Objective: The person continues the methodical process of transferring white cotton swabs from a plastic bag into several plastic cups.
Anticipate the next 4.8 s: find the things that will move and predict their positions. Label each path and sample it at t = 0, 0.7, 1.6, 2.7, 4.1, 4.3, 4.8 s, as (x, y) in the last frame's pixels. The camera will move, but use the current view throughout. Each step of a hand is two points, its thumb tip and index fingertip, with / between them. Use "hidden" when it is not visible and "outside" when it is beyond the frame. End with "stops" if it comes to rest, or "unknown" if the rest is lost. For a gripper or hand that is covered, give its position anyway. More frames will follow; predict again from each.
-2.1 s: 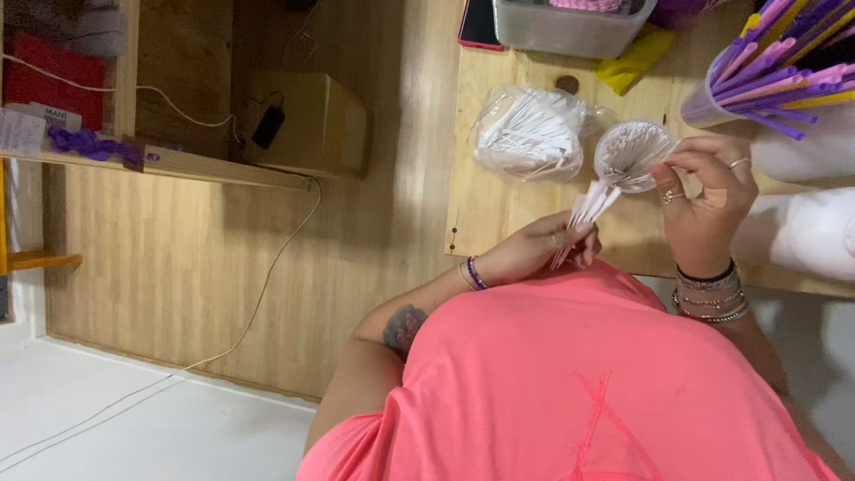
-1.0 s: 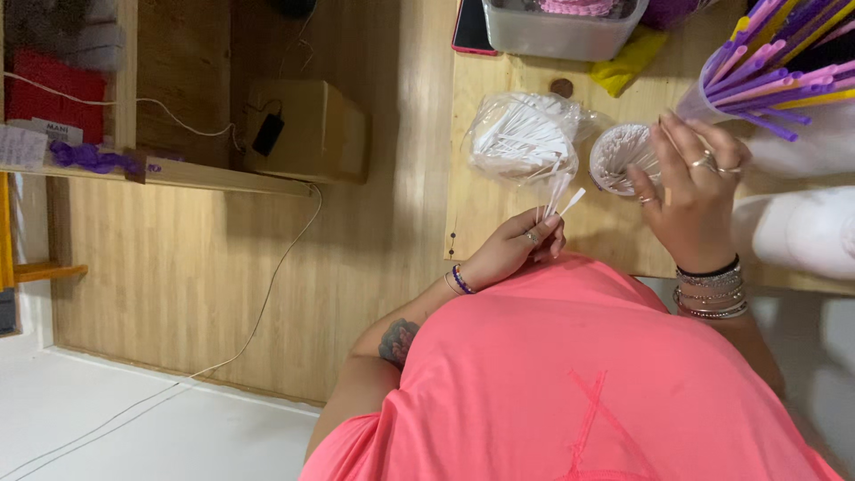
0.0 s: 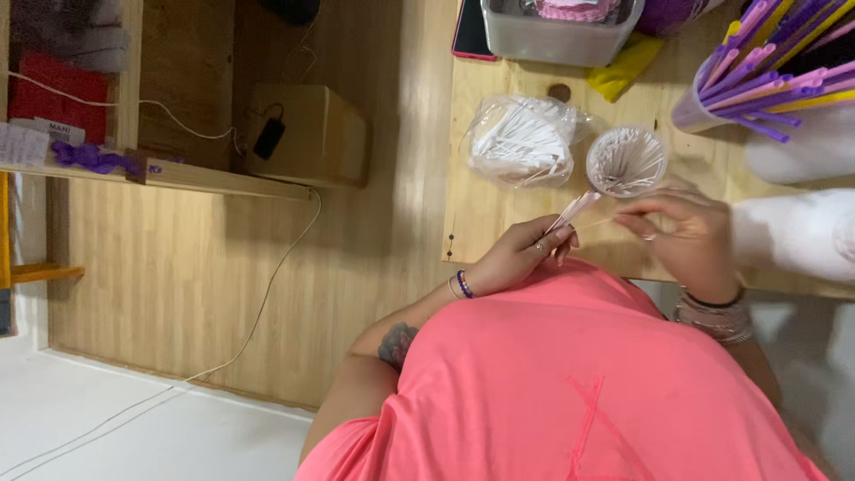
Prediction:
small bunch of white sticks: (570, 214) (553, 202) (559, 201) (559, 203) (548, 211) (548, 192) (562, 209)
single white stick: (604, 220) (693, 171) hidden hidden hidden hidden hidden
single white stick: hidden hidden hidden hidden (623, 213) (693, 198) (644, 175)
left hand: (566, 229)/(575, 247) (553, 215)/(536, 239) (556, 216)/(570, 234) (556, 218)/(574, 228) (550, 217)/(566, 235) (539, 209)/(549, 223) (553, 220)/(568, 225)
right hand: (613, 215)/(622, 208) (666, 166)/(668, 168) (598, 203)/(607, 178) (644, 210)/(631, 210) (638, 204)/(624, 190) (667, 184)/(675, 178) (656, 164)/(664, 168)

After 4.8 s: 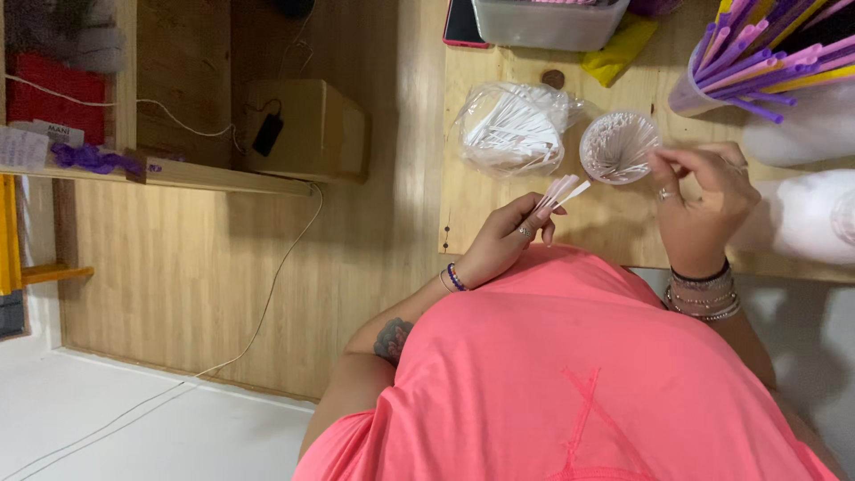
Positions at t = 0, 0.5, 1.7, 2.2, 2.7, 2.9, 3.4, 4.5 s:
single white stick: (573, 194) (593, 202) hidden hidden hidden hidden hidden hidden
single white stick: hidden hidden hidden (577, 222) (675, 186) (680, 165) hidden hidden
left hand: (547, 209)/(562, 214) (549, 214)/(561, 224) (558, 217)/(558, 226) (555, 216)/(549, 230) (529, 209)/(538, 212) (531, 212)/(542, 213) (531, 216)/(538, 221) (536, 208)/(540, 218)
right hand: (651, 149)/(659, 153) (624, 184)/(639, 171) (583, 204)/(597, 194) (592, 222)/(601, 217) (656, 175)/(665, 177) (656, 155)/(662, 156) (652, 164)/(651, 176) (650, 147)/(660, 157)

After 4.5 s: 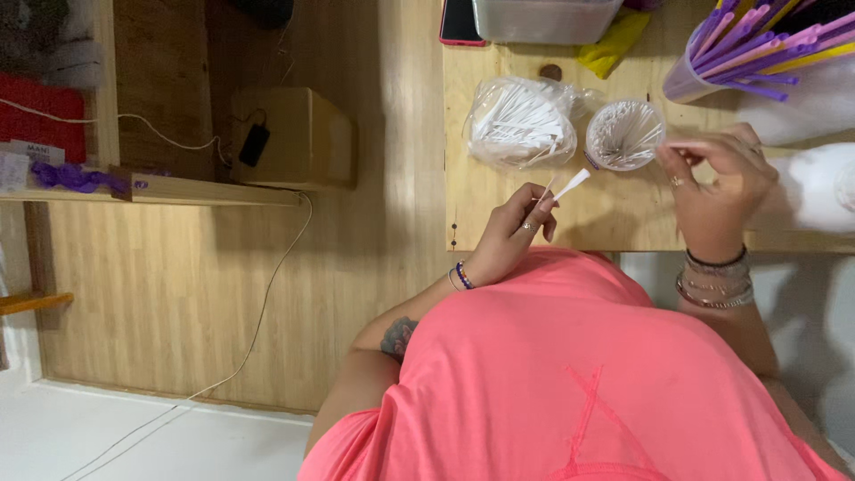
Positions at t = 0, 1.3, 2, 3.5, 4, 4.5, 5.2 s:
clear plastic cup of white sticks: (625, 135) (625, 135) (625, 135) (617, 196) (618, 201) (644, 146) (636, 149)
small bunch of white sticks: (561, 191) (561, 197) (546, 210) hidden hidden hidden hidden
left hand: (550, 201)/(553, 211) (551, 205)/(540, 217) (562, 221)/(560, 218) (575, 236)/(573, 194) (551, 216)/(564, 191) (512, 132)/(524, 133) (525, 127)/(546, 110)
right hand: (657, 136)/(668, 146) (666, 174)/(679, 183) (613, 214)/(594, 210) (594, 231)/(629, 159) (598, 235)/(626, 165) (611, 167)/(677, 121) (600, 173)/(666, 126)

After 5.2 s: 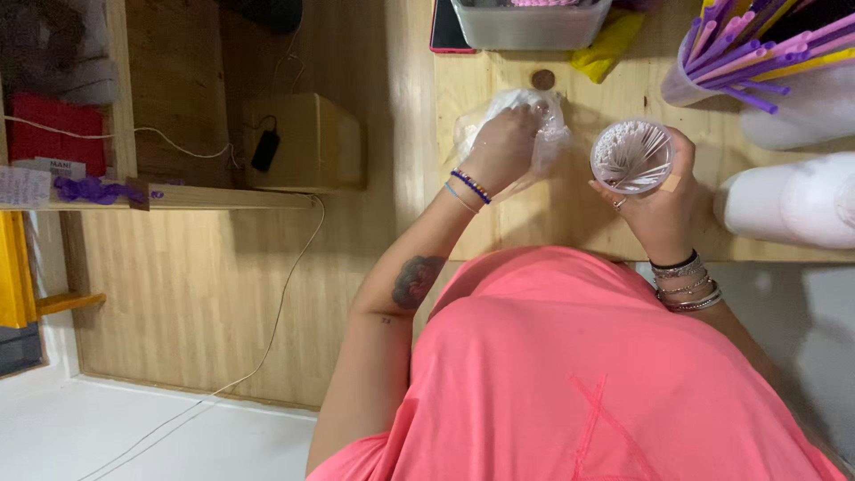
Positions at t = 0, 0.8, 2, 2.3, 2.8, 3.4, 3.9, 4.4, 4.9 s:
large bunch of white sticks: hidden (497, 129) (544, 71) (552, 133) (566, 265) (555, 268) (557, 246) (551, 234) (558, 224)
left hand: (522, 134)/(542, 116) (516, 134)/(521, 134) (533, 34)/(537, 70) (589, 127)/(570, 78) (586, 227)/(603, 227) (587, 267)/(595, 268) (583, 242)/(577, 259) (573, 235)/(576, 257) (571, 241)/(573, 279)
right hand: (595, 183)/(662, 134) (619, 214)/(726, 135) (544, 103)/(543, 101) (546, 222)/(558, 241) (555, 271)/(541, 288) (535, 296)/(532, 291) (583, 285)/(581, 286) (670, 232)/(673, 236) (675, 182)/(666, 184)

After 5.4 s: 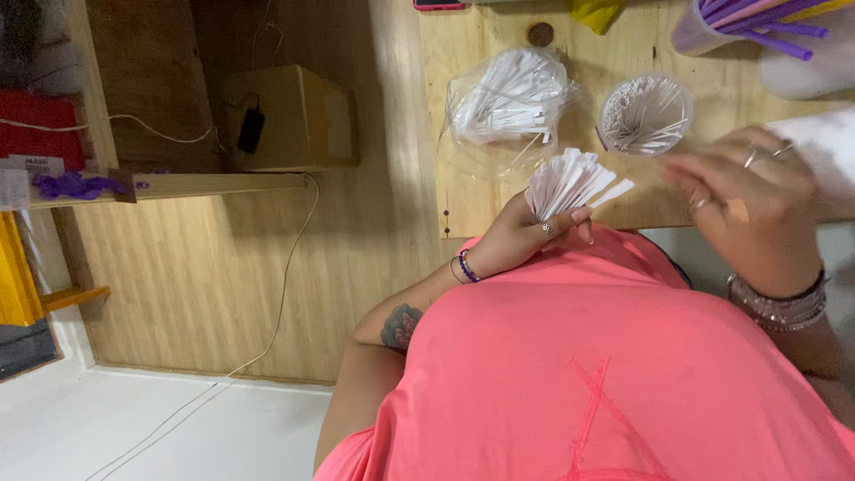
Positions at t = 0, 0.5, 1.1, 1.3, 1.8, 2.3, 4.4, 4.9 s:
large bunch of white sticks: (566, 190) (572, 195) (543, 177) (559, 192) (559, 195) (551, 190) (545, 191) (539, 190)
single white stick: (608, 195) (636, 209) (651, 148) (657, 127) hidden hidden hidden hidden
single white stick: hidden hidden hidden (592, 191) (609, 201) (662, 126) hidden hidden
single white stick: hidden hidden hidden hidden hidden hidden (594, 185) (680, 183)
left hand: (586, 210)/(584, 239) (585, 214)/(583, 239) (562, 192)/(567, 222) (572, 213)/(581, 235) (577, 220)/(580, 245) (566, 209)/(566, 229) (571, 215)/(575, 230) (561, 208)/(562, 234)
right hand: (665, 164)/(669, 161) (669, 200)/(677, 197) (678, 152)/(696, 160) (671, 126)/(682, 118) (612, 208)/(603, 208) (668, 122)/(678, 117) (599, 197)/(588, 188) (672, 152)/(674, 153)

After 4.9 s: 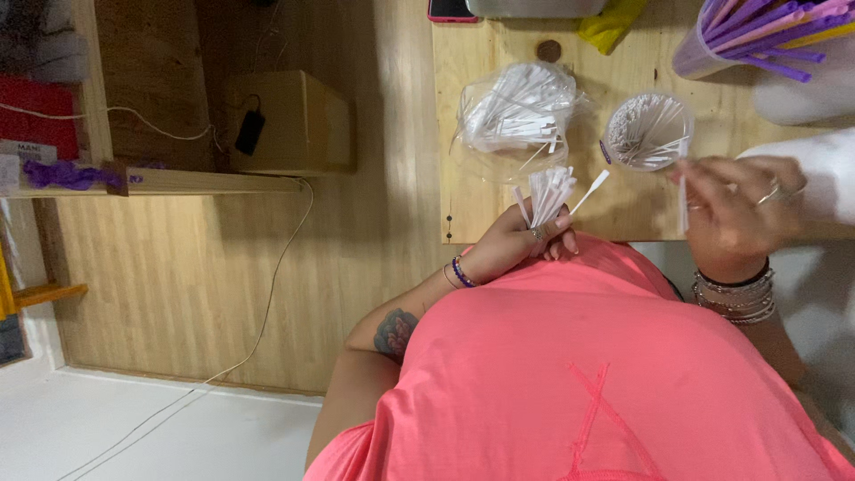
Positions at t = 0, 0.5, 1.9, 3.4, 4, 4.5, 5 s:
large bunch of white sticks: (548, 199) (552, 199) (554, 199) (512, 249) (511, 251) (538, 257) (557, 229)
single white stick: (589, 191) (596, 193) (609, 200) hidden hidden hidden hidden
single white stick: hidden hidden hidden hidden (549, 245) (726, 179) hidden
left hand: (569, 217)/(568, 243) (572, 220)/(569, 237) (575, 218)/(576, 244) (529, 270)/(532, 290) (528, 271)/(528, 292) (549, 275)/(547, 291) (573, 246)/(571, 267)
right hand: (676, 168)/(677, 169) (604, 170)/(633, 111) (610, 211)/(601, 204) (550, 262)/(543, 250) (539, 268)/(532, 251) (705, 170)/(755, 176) (671, 133)/(666, 130)

